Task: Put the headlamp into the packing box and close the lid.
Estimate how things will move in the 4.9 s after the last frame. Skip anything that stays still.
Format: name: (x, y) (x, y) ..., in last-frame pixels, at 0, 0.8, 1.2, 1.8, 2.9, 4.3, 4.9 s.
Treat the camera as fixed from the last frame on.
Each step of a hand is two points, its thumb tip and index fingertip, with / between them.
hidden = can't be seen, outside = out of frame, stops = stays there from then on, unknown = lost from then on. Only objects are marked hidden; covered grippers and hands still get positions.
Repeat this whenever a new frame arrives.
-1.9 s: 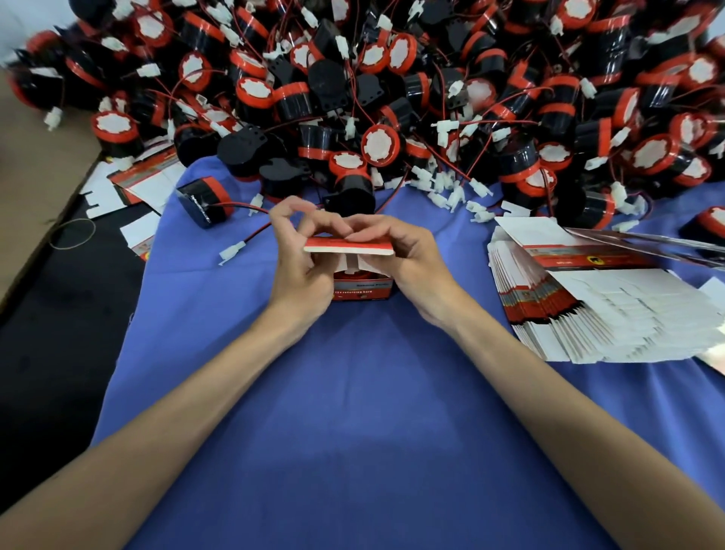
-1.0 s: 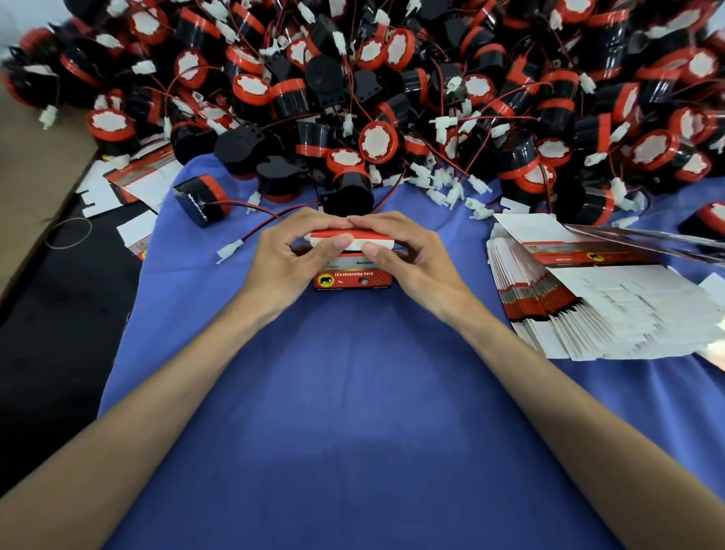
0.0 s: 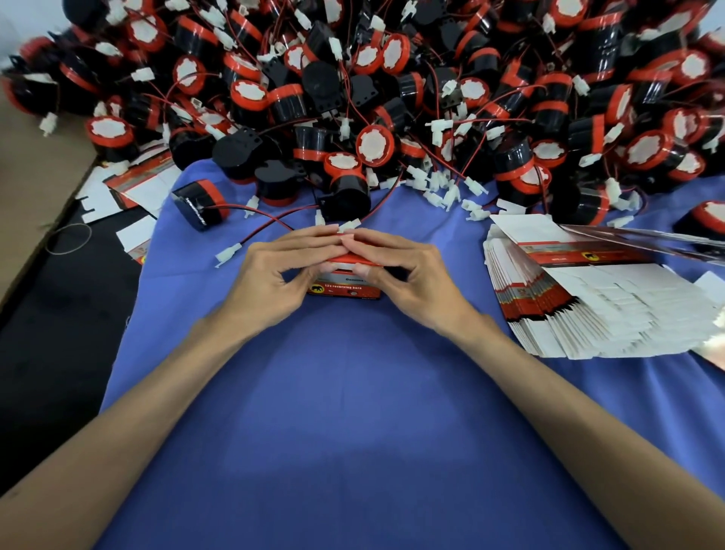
red assembled packing box: (346, 273) (349, 267) (349, 267) (349, 266) (348, 270) (358, 270) (361, 274)
left hand: (331, 258)/(337, 229) (329, 262)/(335, 231) (328, 265)/(332, 230) (332, 265)/(324, 235) (338, 276)/(339, 255) (345, 277)/(328, 212) (375, 312)/(358, 221)
right hand: (356, 266)/(347, 236) (359, 275)/(341, 238) (354, 283)/(342, 240) (351, 273)/(344, 235) (348, 264)/(334, 240) (354, 262)/(341, 212) (357, 232)/(343, 191)

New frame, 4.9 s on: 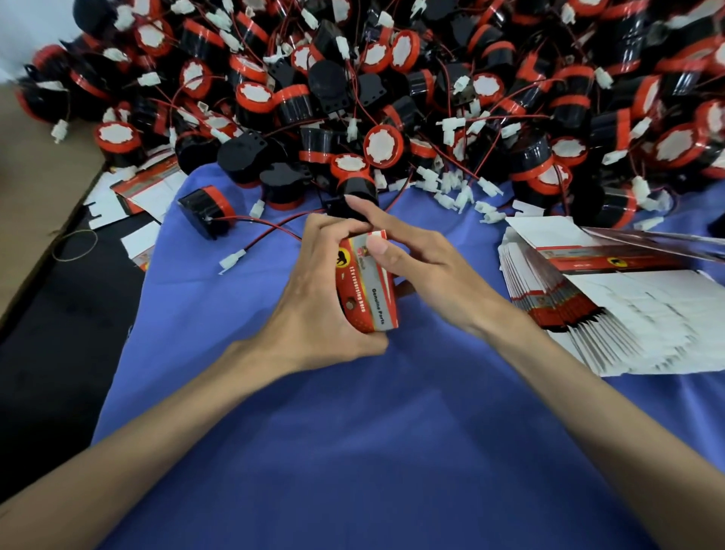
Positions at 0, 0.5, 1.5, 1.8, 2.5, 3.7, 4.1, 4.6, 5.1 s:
red assembled packing box: (367, 282) (354, 276) (353, 285) (359, 284) (341, 278) (354, 289) (357, 296) (371, 316) (348, 302)
left hand: (382, 323)/(364, 227) (375, 323)/(355, 233) (352, 338)/(367, 245) (366, 339)/(375, 240) (357, 284)/(341, 236) (348, 241)/(340, 233) (361, 240)/(351, 242) (372, 262)/(371, 238) (364, 249)/(368, 213)
right hand: (363, 238)/(347, 195) (376, 234)/(363, 222) (369, 249)/(353, 221) (377, 231)/(355, 224) (353, 259)/(355, 205) (363, 247)/(341, 220) (348, 259)/(329, 229) (362, 248)/(339, 227) (362, 245)/(347, 233)

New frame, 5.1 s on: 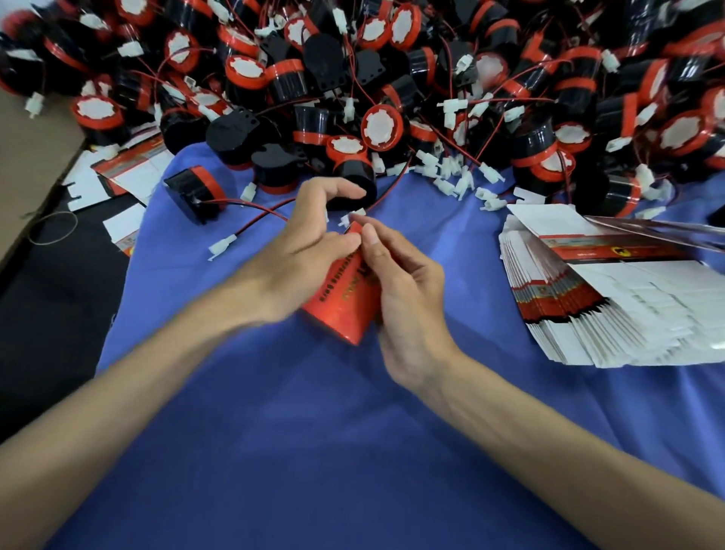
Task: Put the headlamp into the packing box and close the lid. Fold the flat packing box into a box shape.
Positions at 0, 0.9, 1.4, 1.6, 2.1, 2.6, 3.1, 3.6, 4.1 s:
red assembled packing box: (346, 290) (126, 293) stops
red and white foldable packing box: (614, 248) (614, 248) (604, 254) (602, 255) (488, 191) (369, 235) (393, 261) (402, 285) (419, 302)
left hand: (363, 234)/(367, 196) (411, 213)/(409, 209) unknown
right hand: (361, 231)/(345, 218) (365, 253)/(364, 231) (363, 234)/(361, 240) (360, 254)/(357, 257) (375, 235)/(370, 237) (406, 207)/(404, 190) (419, 230)/(382, 233) (426, 262)/(413, 271) (437, 274)/(412, 265)

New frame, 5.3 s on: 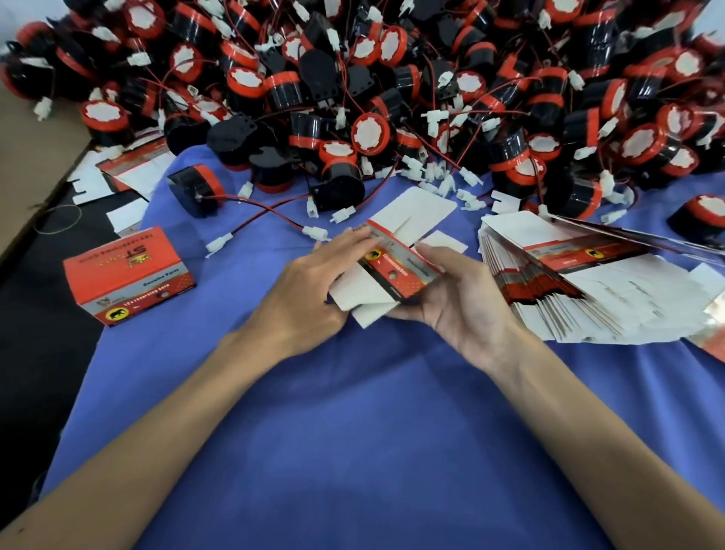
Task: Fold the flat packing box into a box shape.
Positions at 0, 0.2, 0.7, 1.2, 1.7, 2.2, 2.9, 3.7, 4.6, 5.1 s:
red and white foldable packing box: (393, 261) (375, 234) (403, 228) (382, 234) (354, 228) (377, 233) (366, 240) (384, 273) (361, 259) (362, 260)
left hand: (346, 293)/(375, 230) (341, 258)/(356, 226) (373, 264)/(390, 287) (377, 274)/(374, 208) (348, 251)/(322, 198) (346, 250)/(330, 193) (385, 265)/(337, 213) (392, 282)/(370, 245) (325, 223)/(341, 197) (277, 191)/(330, 164)
right hand: (403, 247)/(377, 251) (355, 299)/(392, 213) (340, 298)/(421, 195) (363, 279)/(395, 216) (370, 276)/(393, 207) (425, 270)/(413, 193) (397, 280)/(397, 205) (401, 242)/(380, 221) (413, 260)/(422, 189) (393, 243)/(438, 163)

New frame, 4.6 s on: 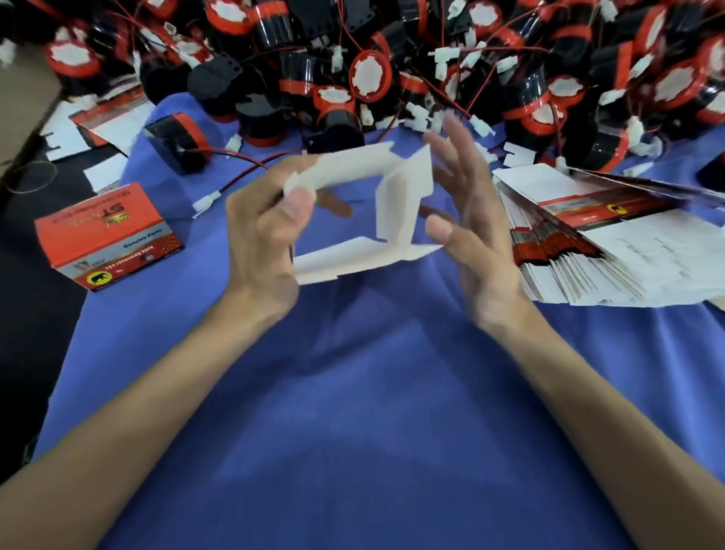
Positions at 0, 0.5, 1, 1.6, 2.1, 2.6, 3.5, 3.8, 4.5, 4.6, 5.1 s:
red and white foldable packing box: (357, 213) (358, 214) (357, 242) (352, 252) (368, 243) (383, 236) (370, 240) (406, 220) (413, 220) stops
left hand: (314, 169)/(334, 141) (249, 121)/(321, 101) (343, 179)/(273, 150) (289, 162)/(257, 190) unknown
right hand: (416, 214)/(428, 133) (393, 193)/(447, 98) (432, 204)/(440, 205) (418, 214)/(436, 219) unknown

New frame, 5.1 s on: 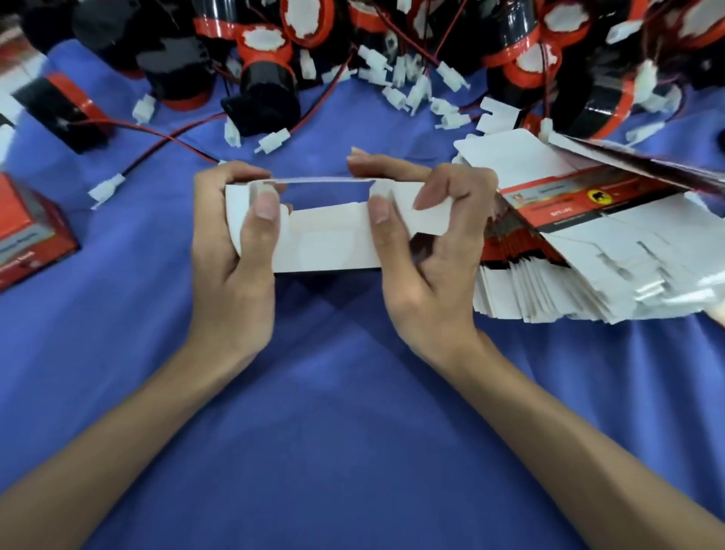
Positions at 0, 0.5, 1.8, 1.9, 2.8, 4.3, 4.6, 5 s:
red and white foldable packing box: (328, 227) (327, 228) (336, 222) (335, 224) (320, 246) (334, 251) (328, 211) (310, 180)
left hand: (263, 179)/(266, 170) (265, 186)/(266, 177) (289, 198)/(295, 178) (295, 198)/(303, 180) (258, 215)/(227, 208) (315, 231)/(327, 242) (320, 194)/(254, 134) (295, 137)/(298, 117)
right hand: (376, 196)/(421, 187) (375, 201)/(419, 189) (378, 204)/(372, 173) (374, 205)/(357, 180) (299, 266)/(333, 154) (354, 221)/(332, 195) (356, 176)/(337, 167) (346, 125)/(314, 134)

